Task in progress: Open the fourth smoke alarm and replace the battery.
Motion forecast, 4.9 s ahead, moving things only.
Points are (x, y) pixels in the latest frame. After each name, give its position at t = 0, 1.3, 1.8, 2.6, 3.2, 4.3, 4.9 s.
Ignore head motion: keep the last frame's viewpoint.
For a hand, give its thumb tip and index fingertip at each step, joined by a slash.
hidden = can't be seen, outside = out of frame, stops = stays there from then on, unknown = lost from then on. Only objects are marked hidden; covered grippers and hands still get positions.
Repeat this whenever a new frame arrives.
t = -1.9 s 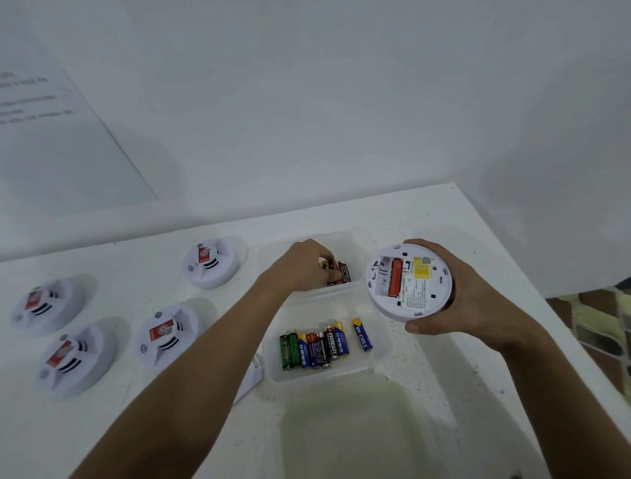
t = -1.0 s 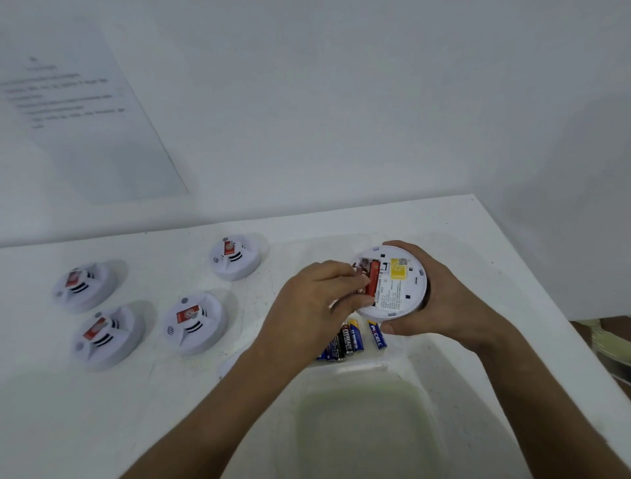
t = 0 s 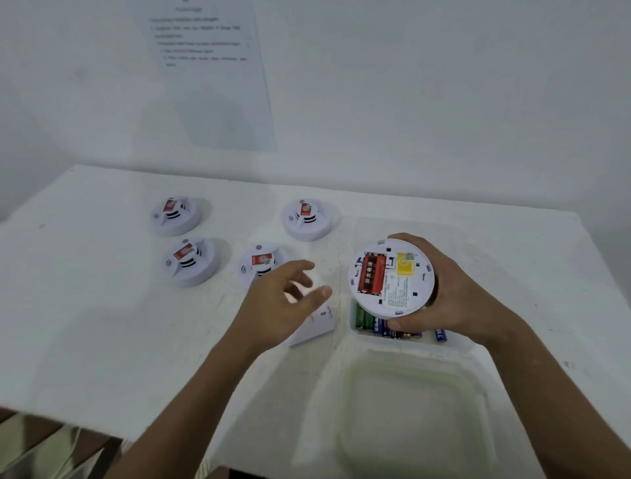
white round smoke alarm: (392, 278) (238, 280) (199, 277) (180, 268) (186, 267) (185, 268) (188, 276)
white mounting plate: (314, 325) (225, 277) (180, 272) (174, 264) (174, 261) (183, 265) (189, 273)
left hand: (330, 285)/(317, 261) (213, 314)/(223, 259) (169, 302)/(187, 251) (154, 293)/(180, 240) (152, 291)/(178, 247) (169, 288)/(198, 238) (153, 298)/(196, 247)
right hand: (391, 330)/(381, 246) (236, 331)/(230, 244) (189, 320)/(197, 243) (168, 305)/(183, 233) (171, 301)/(193, 235) (174, 301)/(188, 235) (183, 316)/(195, 244)

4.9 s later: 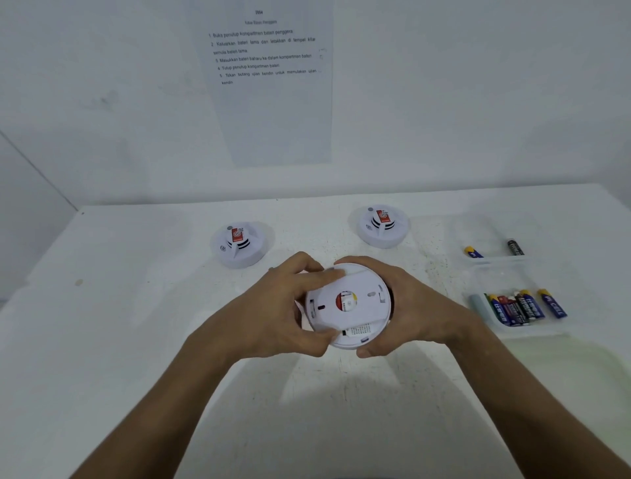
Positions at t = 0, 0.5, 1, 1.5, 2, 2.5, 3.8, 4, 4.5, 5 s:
white round smoke alarm: (350, 304) (361, 293) (344, 297) (340, 297) (339, 295) (341, 290) (340, 277) (340, 275) (338, 258) (334, 241)
left hand: (338, 336)/(347, 272) (329, 327)/(323, 244) (340, 340)/(334, 263) (335, 340)/(332, 266) (334, 337)/(331, 264) (339, 330)/(330, 252) (335, 315)/(332, 246) (334, 312)/(332, 245) (332, 293)/(332, 230) (327, 273)/(331, 219)
right hand: (356, 348)/(334, 269) (357, 336)/(346, 257) (346, 341)/(345, 261) (340, 342)/(341, 260) (339, 339)/(340, 260) (340, 334)/(342, 256) (342, 321)/(342, 253) (343, 317)/(342, 252) (341, 300)/(341, 233) (336, 279)/(339, 217)

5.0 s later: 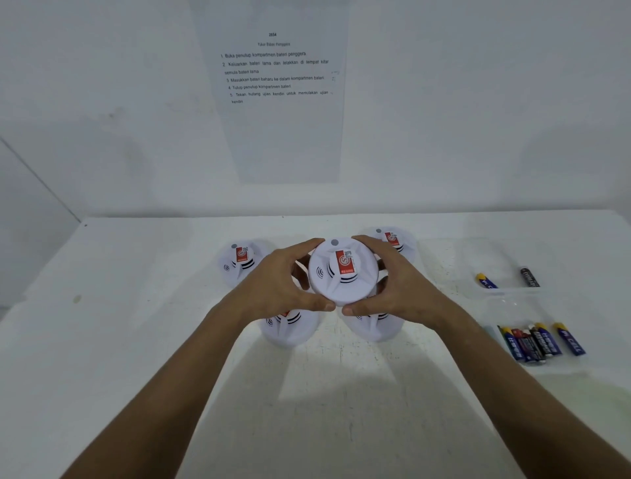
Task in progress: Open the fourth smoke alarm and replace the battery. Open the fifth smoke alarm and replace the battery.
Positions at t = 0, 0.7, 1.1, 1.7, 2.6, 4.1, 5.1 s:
white round smoke alarm: (343, 271) (326, 255) (331, 260) stops
white round smoke alarm: (392, 244) (392, 244) (392, 244) (391, 247) (543, 281) (527, 302) (553, 326)
left hand: (335, 304)/(340, 247) (321, 282)/(317, 250) (326, 263)/(313, 225) (380, 274)/(372, 249) (544, 313)/(546, 244) (563, 337)/(513, 292) (544, 353)/(532, 327)
right hand: (343, 310)/(348, 243) (329, 284)/(333, 240) (337, 270)/(346, 229) (396, 276)/(408, 232) (562, 331)/(533, 242) (546, 345)/(520, 272) (585, 380)/(539, 295)

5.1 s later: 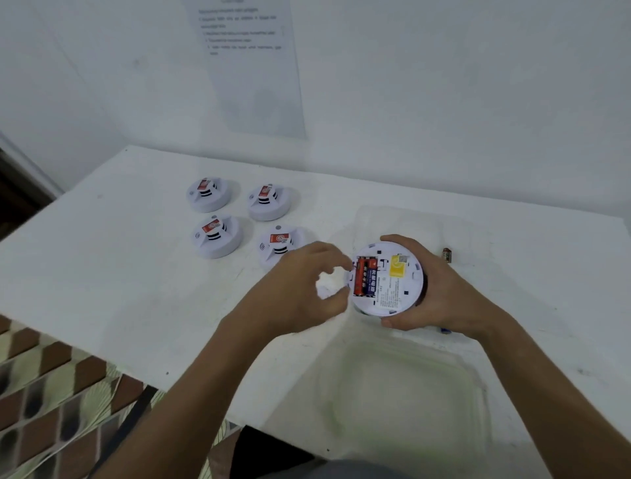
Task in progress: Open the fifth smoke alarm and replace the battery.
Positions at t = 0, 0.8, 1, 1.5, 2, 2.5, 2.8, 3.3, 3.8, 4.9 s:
white round smoke alarm: (386, 278) (487, 272) (496, 271) (538, 282) (526, 290) (501, 286) (492, 281) (497, 281) (526, 287) (514, 284)
red battery: (359, 276) (452, 271) (463, 260) (436, 287) (436, 317) stops
dark blue battery with red end: (371, 277) (469, 268) (477, 264) (525, 274) (513, 282) (486, 277) (478, 274) (472, 265) (432, 308) (434, 310)
left hand: (351, 290)/(354, 268) (448, 273)/(461, 257) (466, 278)/(466, 272) (435, 279)/(440, 270) (439, 286)/(444, 278) (482, 295)/(494, 259) (471, 291)/(481, 259) (468, 256)/(463, 249) (443, 296)/(439, 282) (416, 252)/(406, 238)
right hand: (386, 326)/(377, 246) (477, 318)/(472, 243) (480, 316)/(484, 242) (520, 329)/(534, 253) (508, 336)/(524, 260) (483, 332)/(496, 249) (471, 325)/(486, 247) (474, 319)/(494, 245) (501, 331)/(528, 256) (493, 325)/(516, 255)

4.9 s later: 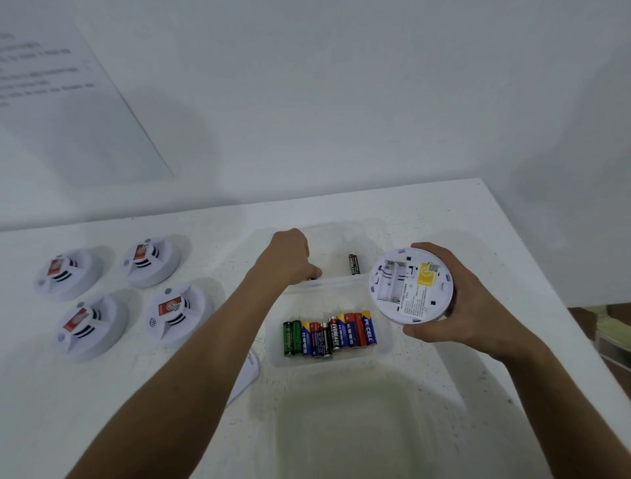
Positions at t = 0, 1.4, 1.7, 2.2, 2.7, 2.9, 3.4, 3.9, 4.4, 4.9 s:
white round smoke alarm: (411, 285) (411, 280) (410, 278) (426, 282) (423, 288) (413, 280) (382, 284) (319, 299) (268, 320) (275, 326)
white mounting plate: (246, 373) (246, 373) (246, 373) (246, 373) (246, 373) (246, 373) (246, 373) (246, 373) (246, 373) (180, 430)
blue and yellow battery: (311, 276) (396, 273) (395, 276) (411, 277) (409, 284) (399, 277) (366, 281) (306, 296) (254, 321) (262, 328)
black and silver battery: (354, 264) (354, 264) (354, 264) (354, 264) (349, 263) (347, 236) (344, 294) (283, 304) (232, 334) (239, 342)
left hand: (323, 271)/(310, 258) (408, 301)/(400, 244) (397, 325)/(398, 254) (354, 252)/(344, 233) (355, 263)/(346, 254) (350, 234)/(345, 214) (350, 296)/(349, 280) (297, 321)/(265, 255) (213, 338)/(202, 310) (230, 411)/(198, 344)
right hand: (406, 332)/(406, 253) (404, 326)/(401, 243) (406, 319)/(397, 238) (423, 327)/(417, 247) (421, 337)/(416, 254) (409, 329)/(406, 247) (376, 330)/(373, 249) (327, 346)/(308, 263) (280, 370)/(250, 288) (292, 380)/(256, 295)

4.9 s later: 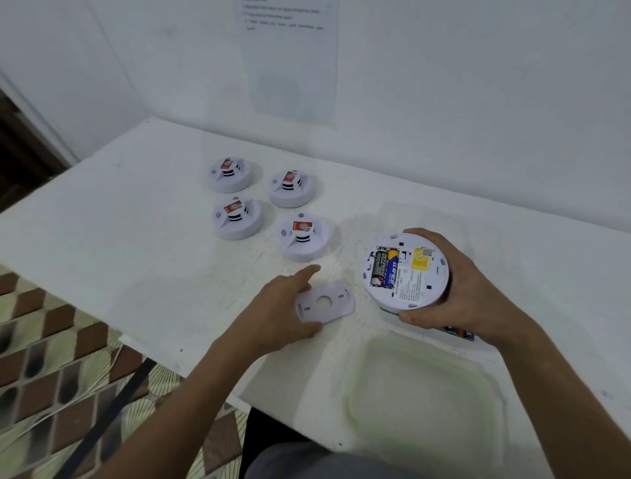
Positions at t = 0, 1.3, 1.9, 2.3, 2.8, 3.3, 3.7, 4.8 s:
white round smoke alarm: (405, 272) (428, 277) (433, 281) (438, 283) (440, 276) (424, 276) (418, 276) (426, 272)
white mounting plate: (324, 302) (433, 270) (434, 276) (441, 279) hidden hidden hidden hidden
left hand: (325, 325)/(318, 263) (420, 300)/(445, 249) (416, 306)/(438, 250) (409, 302)/(429, 249) (408, 314)/(426, 225) (411, 316)/(426, 233) (405, 315)/(419, 236) (416, 309)/(423, 217)
right hand: (403, 320)/(398, 240) (419, 321)/(423, 239) (428, 327)/(424, 245) (434, 334)/(427, 251) (427, 322)/(441, 238) (417, 323)/(432, 238) (411, 323)/(425, 239) (416, 318)/(434, 236)

